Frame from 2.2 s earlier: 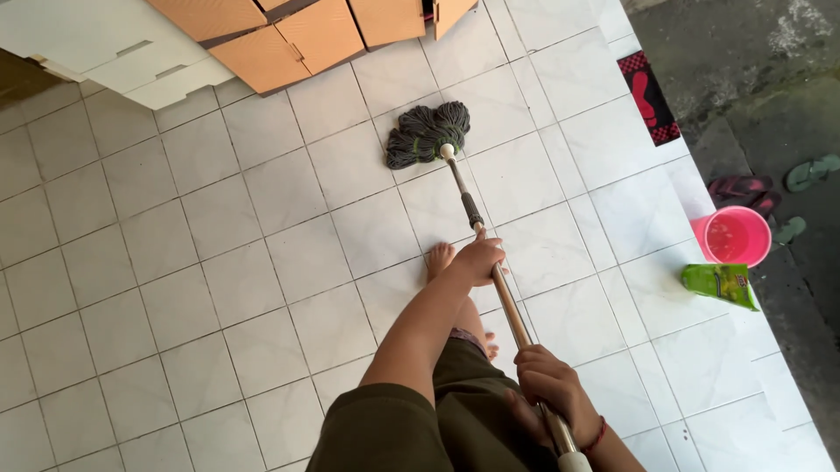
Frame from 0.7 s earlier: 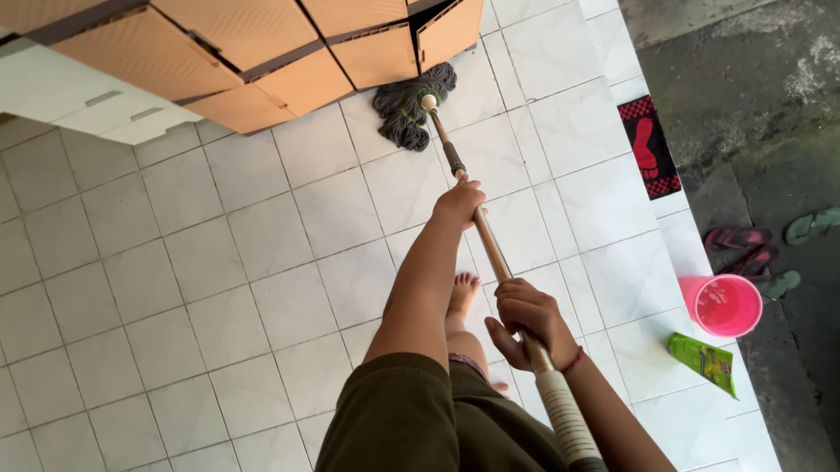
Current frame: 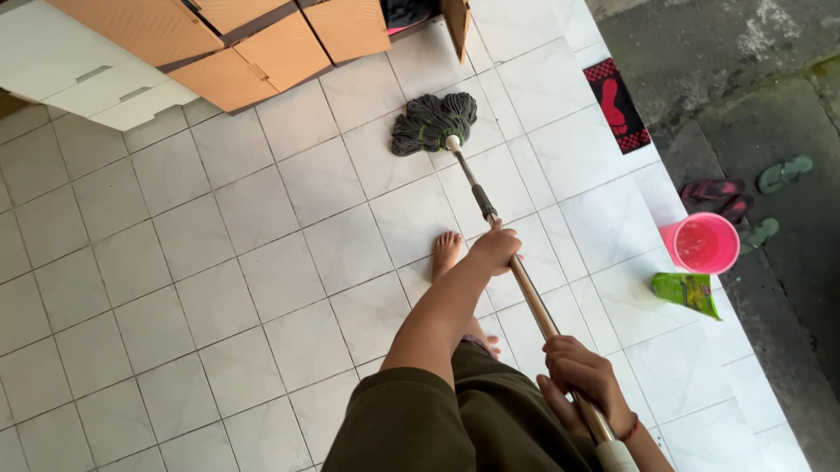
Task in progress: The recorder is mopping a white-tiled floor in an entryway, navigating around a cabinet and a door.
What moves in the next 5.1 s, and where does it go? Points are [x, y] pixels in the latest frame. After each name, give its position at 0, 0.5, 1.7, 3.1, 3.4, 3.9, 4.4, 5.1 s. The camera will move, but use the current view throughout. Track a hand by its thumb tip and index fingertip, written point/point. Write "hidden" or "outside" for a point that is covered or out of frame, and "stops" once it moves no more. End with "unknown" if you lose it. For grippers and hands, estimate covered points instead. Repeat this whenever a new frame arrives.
grey string mop with metal handle: [496, 226] [506, 198] [543, 79] [628, 7] outside outside [612, 1] [686, 109]
small orange cabinet door: [457, 24] outside outside outside outside outside outside outside
left hand: [522, 258]/[509, 257] [525, 237]/[514, 237] [563, 146]/[544, 146] [625, 85]/[613, 88] [621, 5]/[612, 7] [624, 1]/[611, 3] [617, 69]/[604, 73] [685, 158]/[671, 161]
right hand: [542, 374]/[565, 389] [547, 339]/[571, 351] [599, 147]/[620, 156] [718, 46]/[742, 53] outside outside [744, 33]/[777, 38] outside

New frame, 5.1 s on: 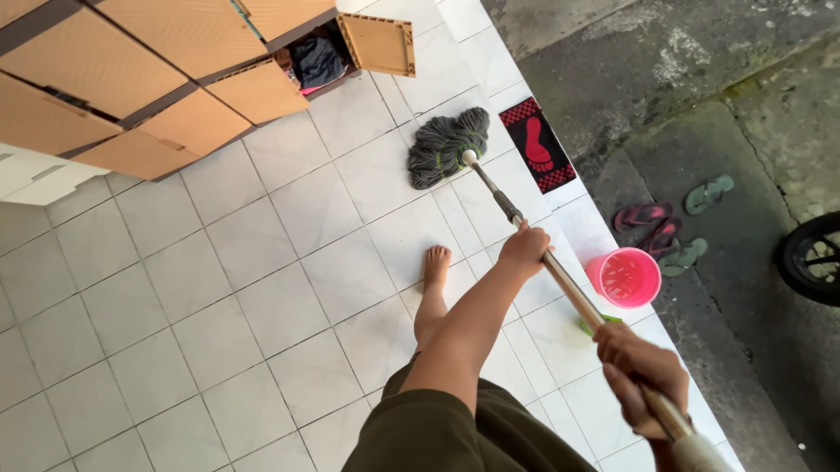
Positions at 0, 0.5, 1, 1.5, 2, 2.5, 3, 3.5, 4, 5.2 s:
grey string mop with metal handle: [521, 226] [507, 113] [470, 12] [458, 14] [413, 111] [389, 213] [438, 217] [420, 65] [414, 31] [548, 159]
small orange cabinet door: [378, 45] [378, 45] [378, 45] [375, 30] [342, 60] [316, 69] [324, 62] stops
left hand: [553, 247]/[543, 248] [531, 151]/[524, 154] [503, 85]/[494, 88] [489, 79]/[480, 80] [445, 153]/[442, 151] [425, 235]/[423, 231] [474, 243]/[469, 240] [452, 118]/[446, 113] [426, 64]/[430, 63] [552, 192]/[552, 190]
right hand: [605, 363]/[623, 382] [552, 198]/[570, 204] [492, 56]/[510, 57] [504, 57]/[525, 65] [488, 186]/[506, 188] [436, 336]/[456, 342] [492, 345]/[516, 359] [461, 116]/[473, 121] [427, 88]/[445, 88] [630, 260]/[648, 268]

